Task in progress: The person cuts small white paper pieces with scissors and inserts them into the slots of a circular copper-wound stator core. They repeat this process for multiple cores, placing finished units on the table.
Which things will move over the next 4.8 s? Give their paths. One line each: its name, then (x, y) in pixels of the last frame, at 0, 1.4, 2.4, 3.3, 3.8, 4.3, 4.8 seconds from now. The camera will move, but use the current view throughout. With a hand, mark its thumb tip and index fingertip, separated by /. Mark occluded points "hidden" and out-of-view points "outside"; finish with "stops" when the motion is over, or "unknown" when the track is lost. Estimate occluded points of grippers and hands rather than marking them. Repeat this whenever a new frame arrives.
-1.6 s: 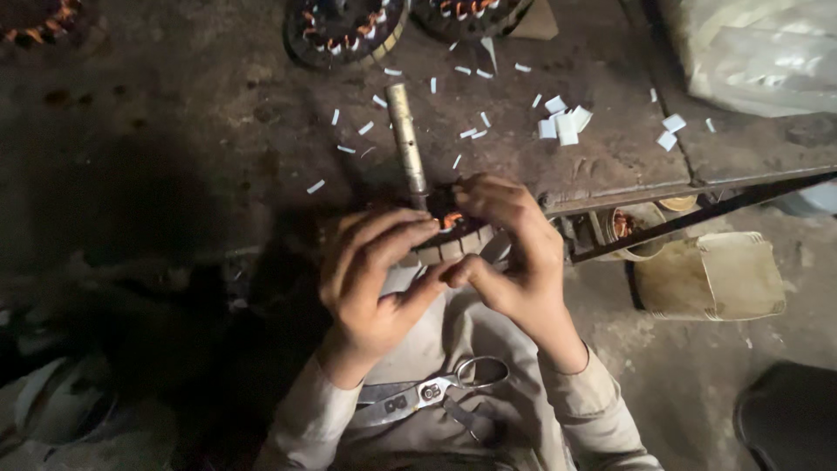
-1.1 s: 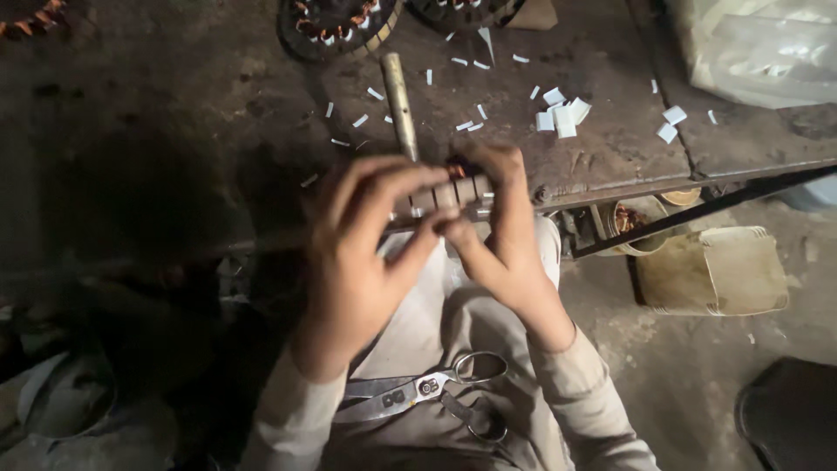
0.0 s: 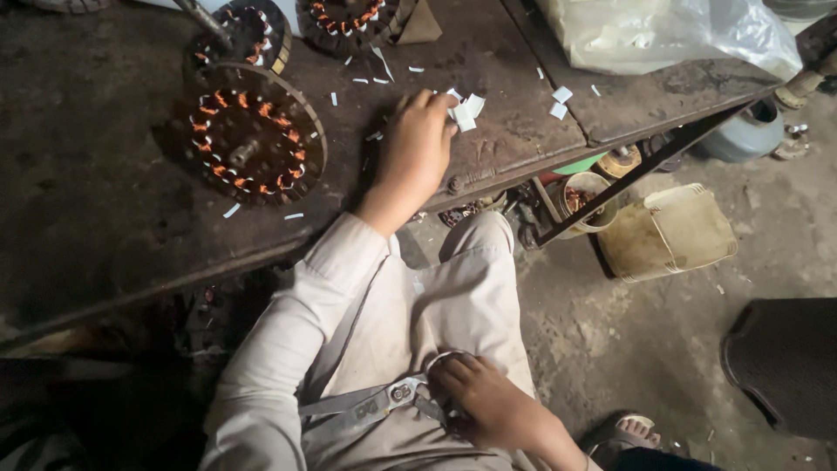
copper-wound stator core with shaft: (255, 135) (255, 135) (255, 135) (216, 126) (281, 144) (292, 191) (288, 202)
large metal scissors: (399, 392) (354, 306) (393, 389) stops
small white paper piece: hidden (309, 260) (379, 293) (402, 307) (386, 301) (270, 219) (264, 217)
left hand: (451, 128)/(453, 106) (307, 273)/(297, 258) (364, 294)/(362, 263) (190, 172)/(159, 150) (272, 145)/(261, 80) (245, 221)/(213, 175) (235, 233)/(221, 185)
right hand: (456, 425)/(432, 375) (341, 346)/(360, 330) (427, 346)/(412, 318) (413, 308)/(415, 300) (396, 307)/(399, 298) (309, 231)/(302, 223) (306, 227)/(294, 219)

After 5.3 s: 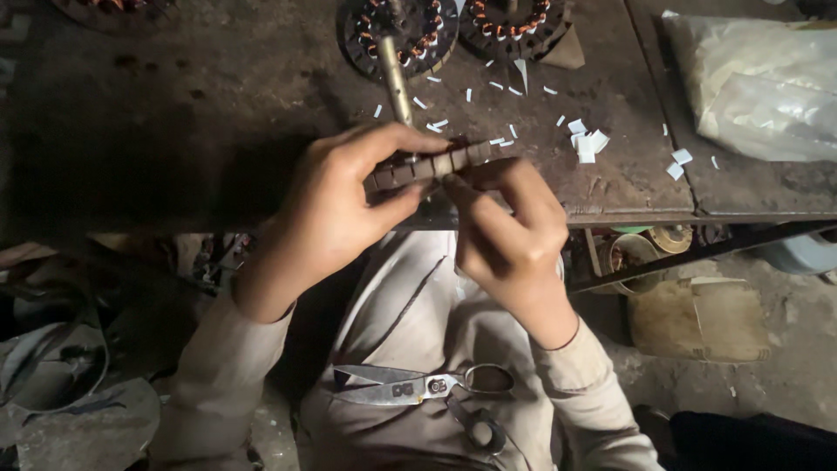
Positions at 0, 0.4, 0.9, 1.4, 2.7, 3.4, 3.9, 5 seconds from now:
copper-wound stator core with shaft: (425, 167) (425, 160) (415, 198) (425, 134) (449, 157) (448, 159) (450, 197) (424, 129)
small white paper piece: hidden hidden hidden (450, 120) (478, 161) (473, 158) hidden hidden
left hand: (417, 190)/(432, 145) (430, 182)/(441, 146) (436, 183)/(439, 138) (440, 105)/(436, 63) (461, 176)/(459, 129) (463, 191)/(458, 128) (470, 209)/(451, 163) (429, 112)/(412, 84)
right hand: (468, 216)/(463, 193) (463, 204)/(458, 185) (469, 188)/(472, 181) (469, 130)/(480, 128) (497, 176)/(504, 169) (494, 186)/(486, 162) (483, 203)/(496, 151) (482, 252)/(533, 200)

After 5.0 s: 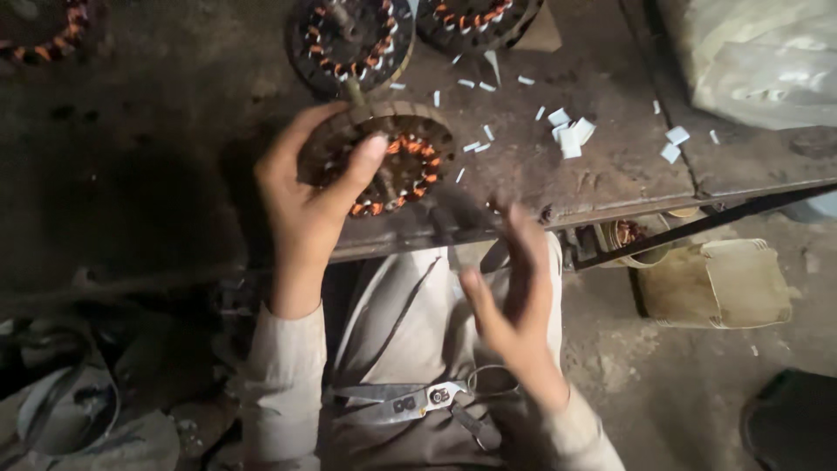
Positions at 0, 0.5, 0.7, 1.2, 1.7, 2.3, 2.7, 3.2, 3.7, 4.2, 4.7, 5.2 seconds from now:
copper-wound stator core with shaft: (379, 160) (352, 158) (364, 152) (376, 148) stops
large metal scissors: (437, 395) (435, 408) (435, 412) (444, 407) (499, 405) (525, 308) (502, 290) (486, 295) (466, 286) (461, 294) (463, 287) (432, 403)
small white paper piece: hidden hidden hidden hidden hidden (577, 149) (565, 167) (548, 194) (496, 258) (494, 260) (373, 246) (212, 226)
left hand: (379, 145)/(356, 114) (316, 142)/(311, 125) (324, 152)/(304, 119) (351, 181)/(310, 150) (582, 178)/(596, 159) (579, 147)/(584, 138) (530, 169)/(542, 168) (540, 189)/(548, 185) (478, 262)/(476, 251) (480, 265)/(476, 254) (486, 256)/(482, 248) (242, 229)/(220, 218)
right hand: (463, 278)/(511, 218) (467, 432)/(466, 413) (484, 445)/(483, 408) (468, 458)/(474, 403) (503, 450)/(506, 405) (480, 362)/(494, 336) (471, 341)/(482, 315) (461, 358)/(468, 323) (443, 346)/(461, 291) (443, 334)/(448, 296) (444, 329)/(454, 318) (478, 439)/(474, 406)

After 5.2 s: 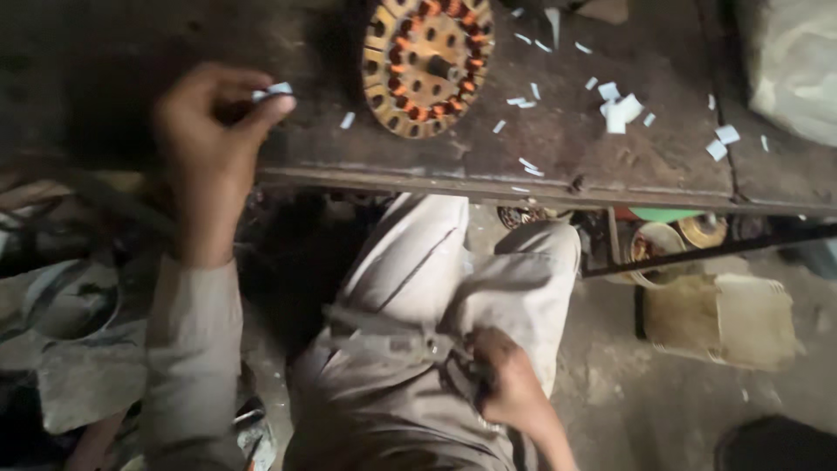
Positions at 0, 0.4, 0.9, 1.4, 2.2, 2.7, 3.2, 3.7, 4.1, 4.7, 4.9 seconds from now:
copper-wound stator core with shaft: (426, 60) (426, 60) (426, 60) (453, 89) (446, 90) (451, 96) (457, 82) (431, 148) (433, 181) (431, 85) (421, 83)
small white paper piece: (262, 94) (303, 133) (416, 178) (529, 224) (466, 101) (476, 97) (480, 78) hidden hidden hidden hidden
small white paper square: (280, 89) (324, 142) (293, 109) (293, 109) (293, 109) (293, 109) (293, 109) (293, 109) (293, 109) (365, 83) (394, 72)
left hand: (288, 106)/(271, 87) (311, 142)/(314, 122) (490, 227)/(501, 214) (472, 75)/(467, 38) (433, 108)/(440, 85) (437, 116)/(447, 109) (448, 111)/(427, 81) (439, 164)/(415, 105) (437, 189)/(417, 135) (308, 175)/(309, 133) (290, 158)/(312, 139)
right hand: (468, 383)/(471, 351) (469, 357)/(468, 323) (504, 271)/(508, 260) (533, 230)/(547, 223) (486, 133)/(492, 119) (497, 145)/(484, 104) (491, 140)/(487, 101) (432, 168)/(468, 110) (439, 192)/(474, 137) (451, 66)/(485, 18) (442, 70)/(477, 8)

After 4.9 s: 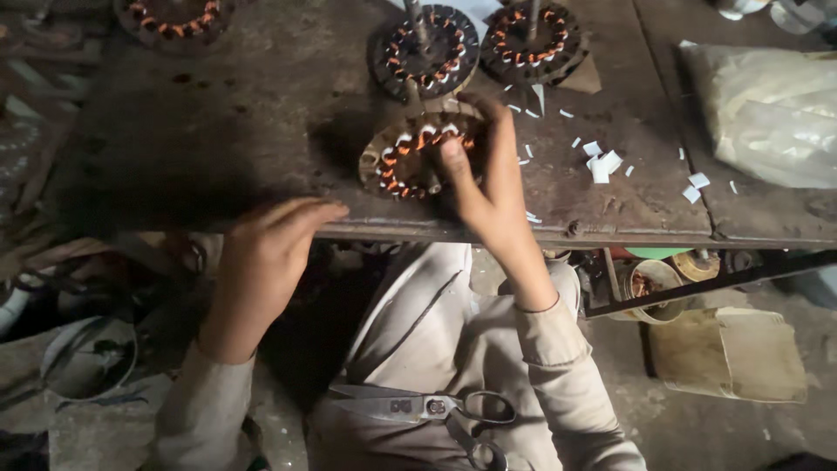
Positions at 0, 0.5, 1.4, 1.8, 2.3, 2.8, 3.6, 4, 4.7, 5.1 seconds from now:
copper-wound stator core with shaft: (424, 150) (452, 157) (397, 150) (391, 155) (400, 154) (400, 159) (408, 186) (405, 211) (407, 211) (397, 175)
small white paper square: (408, 145) (483, 122) (439, 170) (422, 177) (427, 174) (428, 169) hidden hidden hidden hidden
left hand: (317, 216)/(338, 200) (476, 119)/(488, 77) (409, 172)/(412, 127) (401, 181)/(406, 139) (408, 179)/(411, 138) (407, 181)/(413, 136) (427, 204)/(411, 160) (422, 227)/(405, 182) (430, 224)/(411, 180) (413, 202)/(404, 151)
right hand: (448, 144)/(474, 96) (472, 140)/(495, 119) (458, 182)/(460, 167) (448, 199)/(445, 180) (444, 190)/(441, 179) (460, 207)/(428, 166) (443, 223)/(447, 155) (425, 227)/(439, 184) (428, 224)/(442, 177) (397, 228)/(435, 139)

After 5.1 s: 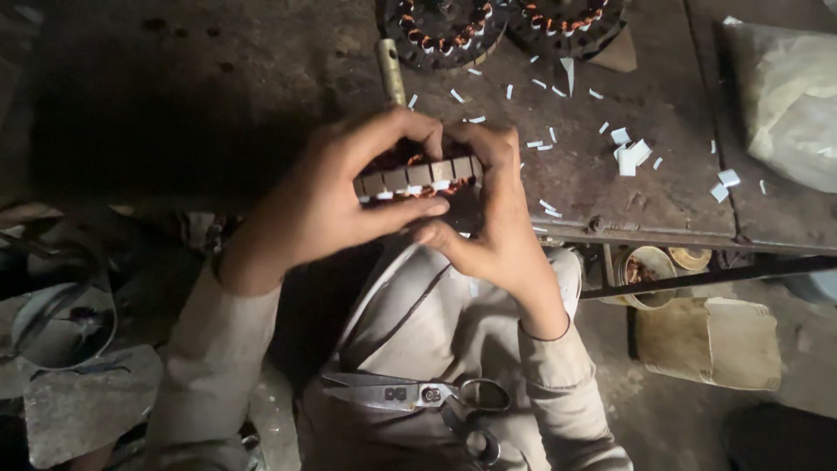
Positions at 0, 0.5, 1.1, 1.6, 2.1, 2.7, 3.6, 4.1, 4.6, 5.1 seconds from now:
copper-wound stator core with shaft: (418, 178) (412, 153) (419, 163) (431, 155) (421, 153) (418, 157) (420, 156) (407, 132) (398, 122) (395, 121)
left hand: (436, 212)/(431, 154) (428, 185)/(421, 124) (430, 198)/(421, 144) (441, 191)/(436, 133) (430, 172)/(426, 121) (436, 173)/(431, 122) (426, 168)/(420, 115) (405, 132)/(392, 111) (386, 100)/(377, 78) (385, 100)/(380, 76)
right hand: (413, 236)/(463, 134) (421, 195)/(469, 155) (444, 205)/(475, 181) (461, 179)/(484, 162) (453, 181)/(465, 161) (461, 167)/(472, 147) (453, 170)/(468, 152) (427, 138)/(446, 112) (419, 120)/(431, 79) (417, 124)/(425, 84)

